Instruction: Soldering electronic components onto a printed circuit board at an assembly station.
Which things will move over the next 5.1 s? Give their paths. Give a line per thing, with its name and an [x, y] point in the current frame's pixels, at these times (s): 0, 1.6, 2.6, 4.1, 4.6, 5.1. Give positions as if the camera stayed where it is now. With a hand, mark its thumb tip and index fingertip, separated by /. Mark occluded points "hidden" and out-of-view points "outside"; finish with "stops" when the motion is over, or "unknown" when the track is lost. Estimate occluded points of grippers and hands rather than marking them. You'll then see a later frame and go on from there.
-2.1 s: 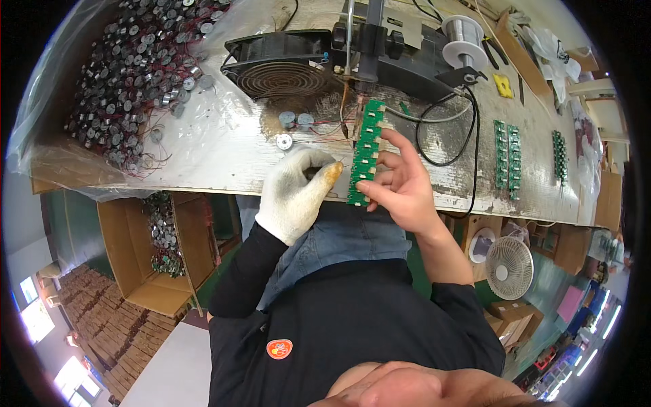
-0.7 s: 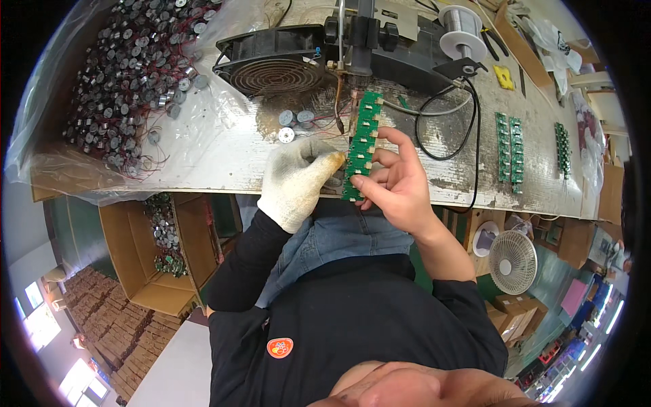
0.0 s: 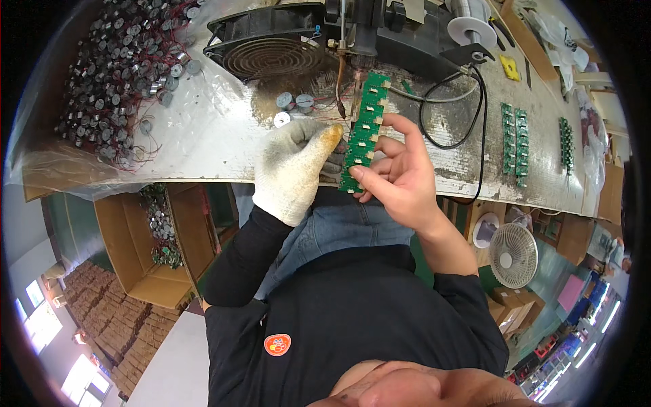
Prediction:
small round motor with wires: [145, 126] [145, 126] [145, 126] [199, 124] hidden hidden
left hand: [332, 130]/[339, 135] [160, 155]/[151, 156] [153, 142]/[149, 145] [174, 118]/[173, 113] [227, 126]/[233, 119] [330, 146]/[328, 147]

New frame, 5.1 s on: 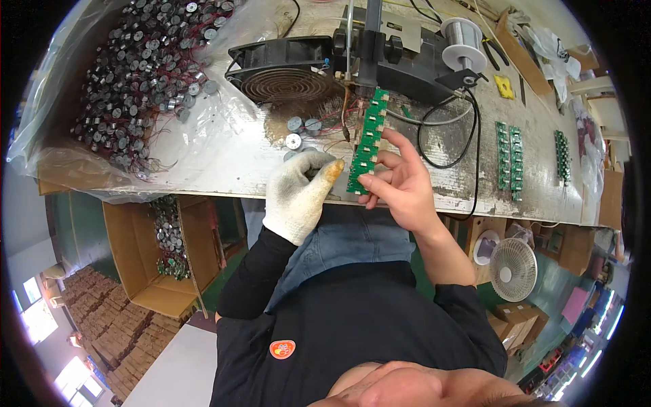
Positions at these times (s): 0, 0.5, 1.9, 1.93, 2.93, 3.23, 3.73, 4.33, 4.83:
green circuit board strip: [368, 141] [370, 138] [369, 141] [369, 141] [379, 134] [378, 133] [380, 134] [374, 133] [371, 131]
left hand: [336, 167]/[334, 167] [339, 156]/[343, 158] [341, 161]/[343, 164] [341, 161]/[343, 164] [173, 157]/[163, 148] [164, 163]/[165, 155] [173, 162]/[172, 158] [287, 167]/[280, 157] [339, 171]/[338, 167]
right hand: [366, 180]/[379, 132] [367, 178]/[381, 131] [366, 182]/[380, 133] [366, 182]/[380, 133] [373, 169]/[388, 128] [372, 167]/[387, 126] [374, 168]/[391, 128] [370, 170]/[383, 127] [371, 172]/[382, 125]

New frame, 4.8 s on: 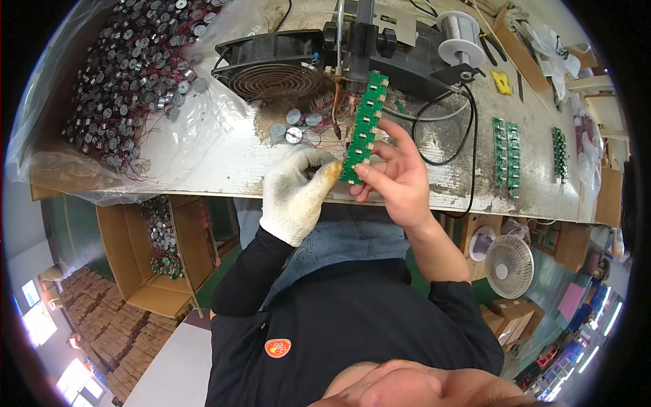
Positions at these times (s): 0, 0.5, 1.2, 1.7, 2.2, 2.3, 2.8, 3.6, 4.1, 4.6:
green circuit board strip: [364, 127] [366, 122] [367, 123] [367, 124] [368, 125] [368, 125] [378, 119] [381, 118] [380, 119] [373, 120]
left hand: [331, 168]/[330, 165] [330, 164]/[331, 164] [330, 165]/[331, 165] [331, 159]/[329, 161] [333, 156]/[332, 159] [333, 158]/[329, 161] [288, 166]/[283, 139] [181, 128]/[185, 122] [201, 136]/[205, 128] [322, 170]/[318, 164]
right hand: [363, 170]/[376, 121] [362, 165]/[377, 115] [362, 167]/[377, 117] [362, 167]/[377, 118] [363, 168]/[378, 119] [362, 169]/[378, 121] [370, 159]/[389, 114] [373, 155]/[391, 114] [372, 157]/[391, 116] [366, 161]/[383, 114]

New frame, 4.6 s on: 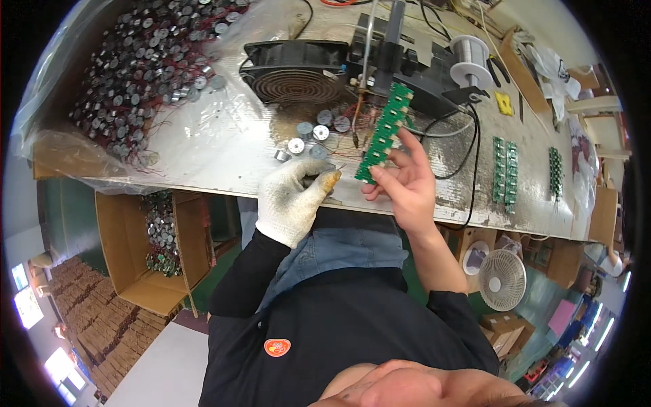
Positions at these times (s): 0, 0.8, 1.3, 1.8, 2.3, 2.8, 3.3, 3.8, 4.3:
green circuit board strip: [386, 133] [389, 126] [390, 125] [390, 126] [389, 127] [387, 127] [397, 170] [445, 216] [433, 153]
left hand: [335, 177]/[331, 171] [349, 174]/[344, 173] [351, 172]/[345, 171] [351, 172]/[345, 172] [348, 171]/[342, 173] [345, 171]/[341, 174] [351, 230]/[342, 204] [443, 222]/[448, 212] [451, 170]/[451, 159]
right hand: [377, 171]/[395, 128] [381, 164]/[399, 121] [381, 161]/[399, 116] [381, 164]/[401, 120] [380, 165]/[398, 120] [378, 165]/[397, 122] [396, 207]/[401, 158] [498, 204]/[511, 184] [481, 157]/[475, 162]

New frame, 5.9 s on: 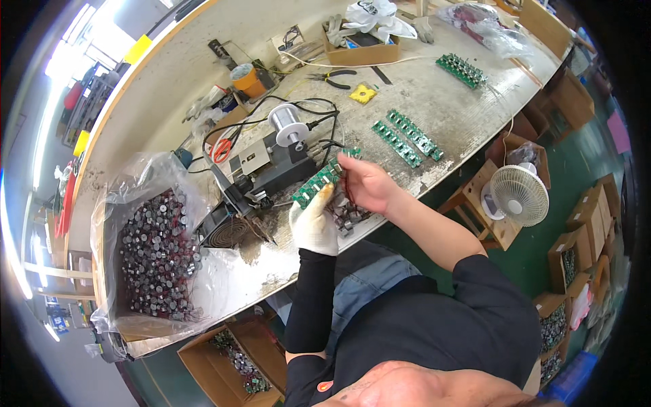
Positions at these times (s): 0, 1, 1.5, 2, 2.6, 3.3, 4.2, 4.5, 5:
green circuit board strip: [325, 178] [340, 171] [347, 162] [317, 191] [222, 371] hidden hidden hidden hidden
bunch of small round motors with wires: hidden hidden hidden hidden hidden hidden [199, 259] [206, 277] [213, 279]
left hand: [328, 191]/[324, 178] [331, 191]/[326, 178] [334, 188]/[330, 177] [334, 191]/[331, 181] [221, 361]/[224, 360] [239, 298]/[228, 297] [212, 250]/[205, 254] [231, 263]/[212, 264] [232, 298]/[216, 295]
right hand: [338, 164]/[331, 165] [343, 167]/[341, 164] [340, 168]/[339, 164] [342, 228]/[343, 173] [372, 157]/[367, 156] [404, 132]/[411, 117] [402, 141]/[408, 127] [402, 142]/[407, 133] [417, 132]/[421, 122]

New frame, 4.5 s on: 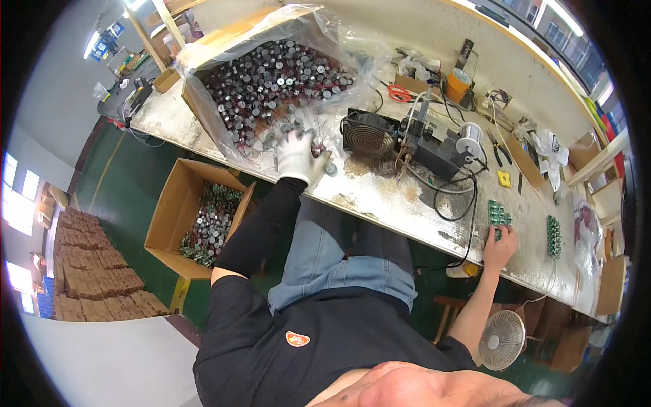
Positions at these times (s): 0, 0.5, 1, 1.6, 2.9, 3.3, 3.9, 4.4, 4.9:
green circuit board strip: [494, 219] [494, 219] [500, 222] [450, 221] [438, 220] [444, 214] [444, 193] [406, 214] [399, 214]
left hand: [326, 155]/[312, 140] [309, 174]/[303, 158] [305, 182]/[308, 161] [329, 172]/[331, 162] [369, 195]/[368, 194] [375, 194]/[373, 192] [377, 194]/[374, 191] [388, 199]/[384, 199] [388, 197]/[387, 201]
right hand: [495, 228]/[501, 227] [509, 233]/[514, 231] [498, 239]/[505, 237] [453, 236]/[458, 232] [446, 256]/[458, 244] [470, 233]/[475, 222] [445, 211]/[456, 190] [408, 216]/[415, 200] [400, 220]/[407, 202]

